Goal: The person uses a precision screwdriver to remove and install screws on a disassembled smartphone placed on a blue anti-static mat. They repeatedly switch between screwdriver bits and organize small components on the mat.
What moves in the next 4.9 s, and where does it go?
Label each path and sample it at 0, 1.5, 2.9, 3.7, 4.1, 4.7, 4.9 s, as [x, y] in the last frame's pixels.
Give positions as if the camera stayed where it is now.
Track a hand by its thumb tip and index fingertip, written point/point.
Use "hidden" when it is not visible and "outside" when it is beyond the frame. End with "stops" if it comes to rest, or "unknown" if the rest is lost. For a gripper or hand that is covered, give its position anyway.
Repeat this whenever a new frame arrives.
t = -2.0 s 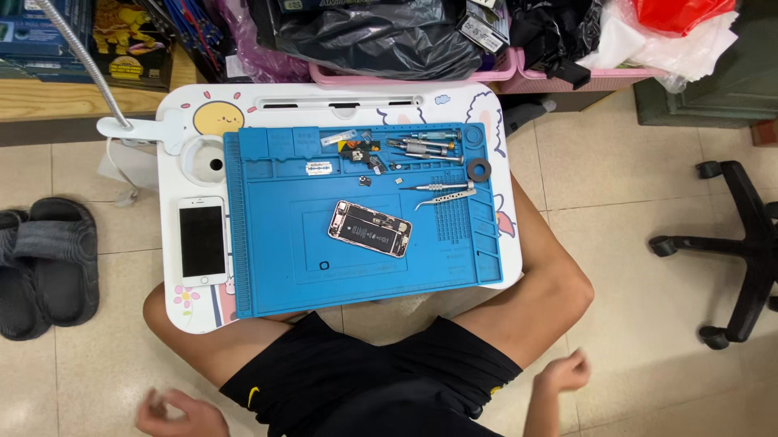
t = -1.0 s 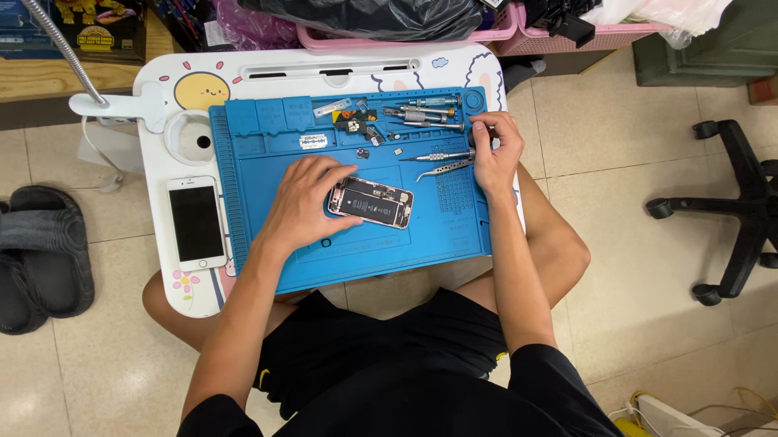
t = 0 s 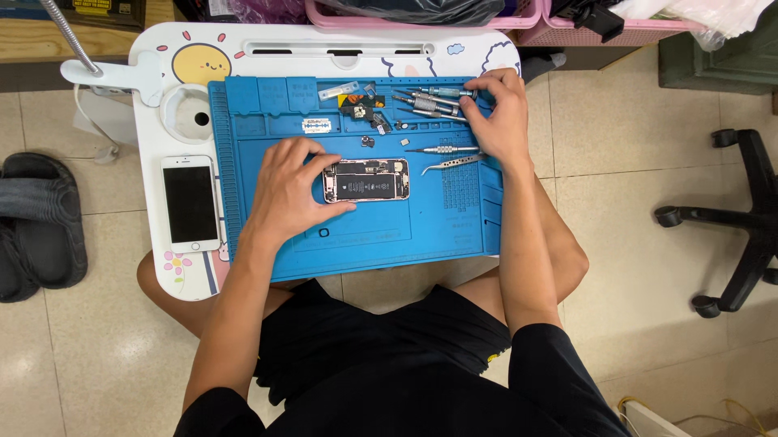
teal precision screwdriver: [447, 92] [365, 123] [377, 96] [357, 114] [372, 100] [397, 154] [404, 170]
left hand: [355, 208]/[339, 157] [156, 139]/[214, 113] [335, 209]/[334, 149] [334, 202]/[327, 161] [334, 204]/[327, 160] [330, 200]/[330, 148] [325, 197]/[331, 148]
right hand: [465, 98]/[466, 86] [379, 132]/[374, 108] [395, 108]/[387, 83] [383, 118]/[389, 91] [404, 116]/[400, 98] [385, 193]/[396, 164] [390, 213]/[399, 184]

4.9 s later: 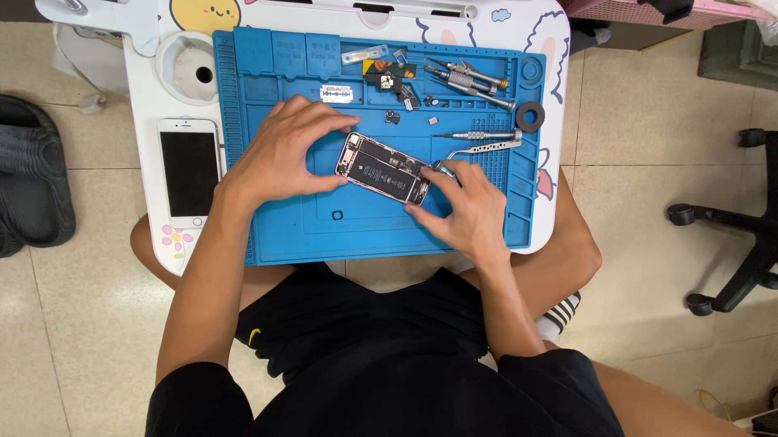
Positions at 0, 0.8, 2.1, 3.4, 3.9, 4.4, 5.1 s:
opened smartphone with exposed battery: [383, 169] [365, 169] [363, 171] [359, 185] stops
teal precision screwdriver: [442, 169] [409, 194] [419, 125] [385, 103] [375, 115] [366, 122] [364, 125]
left hand: [343, 183]/[353, 128] [341, 146]/[350, 120] [350, 175]/[353, 123] [350, 167]/[343, 137] stops
right hand: [410, 204]/[424, 173] [378, 215]/[390, 189] [432, 109]/[445, 89] [391, 99]/[408, 77] [376, 121]/[390, 105] [368, 125]/[380, 108] [367, 127]/[379, 112]

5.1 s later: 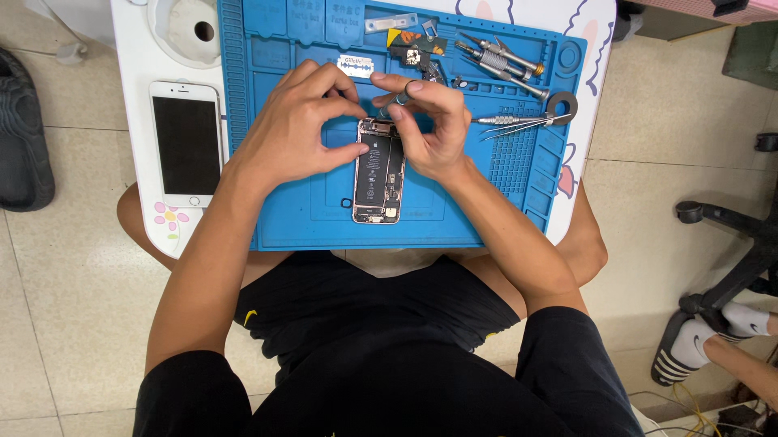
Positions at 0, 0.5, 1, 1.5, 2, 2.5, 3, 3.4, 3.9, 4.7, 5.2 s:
teal precision screwdriver: [394, 104] [396, 104] [404, 97] [384, 105] [381, 108] [376, 106] [374, 105] [376, 102] [377, 97] [372, 102] [365, 107]
right hand: [395, 106]/[414, 91] [395, 108]/[413, 94] [401, 107]/[420, 88] [387, 107]/[406, 91] [377, 110]/[395, 97] [369, 109]/[384, 99] [366, 118]/[386, 94] [370, 110]/[387, 98] [374, 101]/[389, 90] [364, 110]/[380, 99] [370, 108]/[373, 95]

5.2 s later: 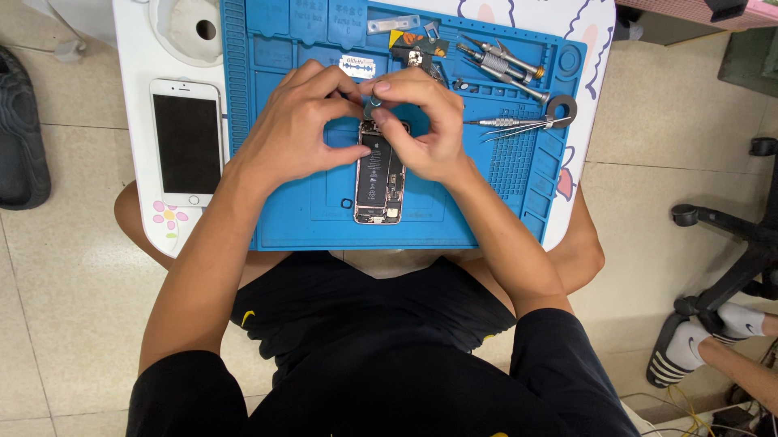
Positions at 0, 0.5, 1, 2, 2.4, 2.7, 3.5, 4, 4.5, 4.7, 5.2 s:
teal precision screwdriver: [371, 106] [376, 105] [374, 110] [378, 104] [382, 98] [382, 90] [396, 87] [386, 96] [382, 107] stops
left hand: [370, 154]/[363, 120] [370, 152]/[361, 120] [370, 149]/[361, 122] [312, 77]/[306, 58] [314, 75]/[307, 56] [315, 74]/[307, 56] [313, 74]/[307, 55] [327, 85]/[317, 71] [368, 134]/[356, 115] stops
right hand: [375, 107]/[379, 94] [371, 114]/[381, 90] [356, 122]/[381, 99] [365, 114]/[380, 96] [370, 109]/[389, 82] [379, 103]/[393, 63] [384, 101]/[408, 73] [382, 105]/[399, 81] [371, 119]/[389, 96] [371, 106]/[386, 92] [368, 107]/[388, 94]

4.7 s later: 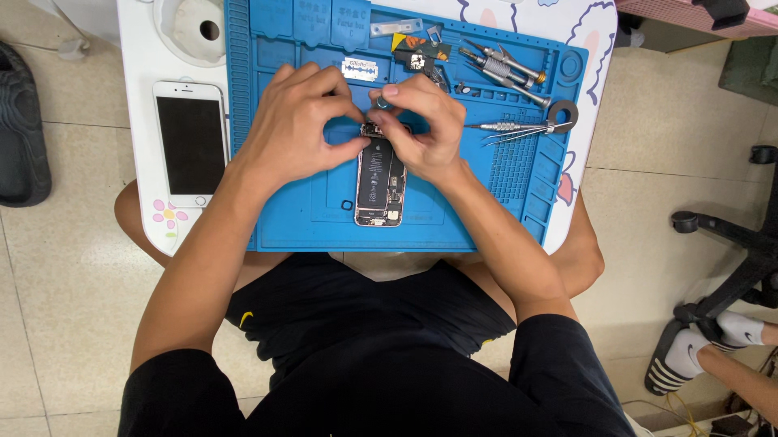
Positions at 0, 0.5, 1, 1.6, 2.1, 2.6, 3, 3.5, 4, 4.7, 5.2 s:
right hand: [372, 109]/[387, 95] [370, 110]/[389, 97] [369, 113]/[390, 99] [377, 113]/[389, 95] [370, 111]/[380, 91] [368, 110]/[384, 85] [363, 114]/[386, 86] [374, 111]/[398, 70] [372, 113]/[394, 77] [372, 117]/[387, 87] [369, 120]/[389, 96]

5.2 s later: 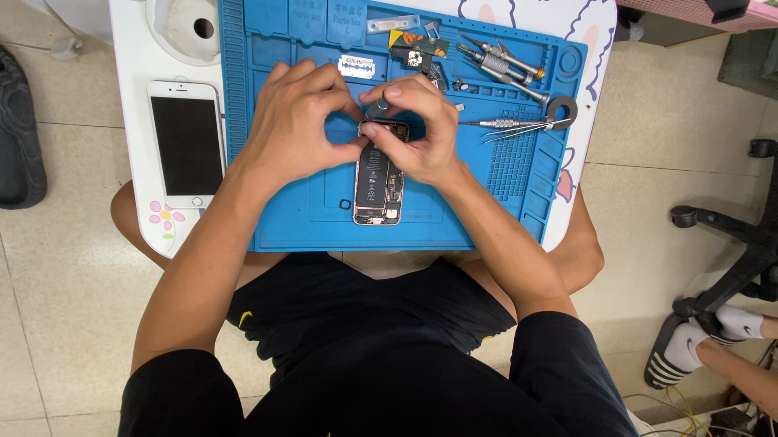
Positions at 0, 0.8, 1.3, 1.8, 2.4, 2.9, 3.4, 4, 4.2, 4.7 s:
teal precision screwdriver: [378, 108] [376, 108] [381, 107] [385, 106] [395, 97] [468, 80] [584, 141] [586, 147] stops
left hand: [365, 133]/[354, 121] [365, 134]/[353, 118] [364, 133]/[353, 118] [365, 136]/[357, 120] [367, 138]/[357, 119] [361, 136]/[360, 116] [356, 124]/[360, 114] [422, 127]/[413, 123] [495, 127]/[491, 123] [483, 114]/[481, 116]
right hand: [368, 119]/[388, 94] [370, 115]/[383, 94] [369, 116]/[389, 92] [374, 116]/[400, 89] [380, 112]/[413, 79] [456, 92]/[515, 49] [572, 141]/[625, 128] [583, 147]/[623, 138] [588, 147]/[626, 138] [592, 149]/[628, 138]

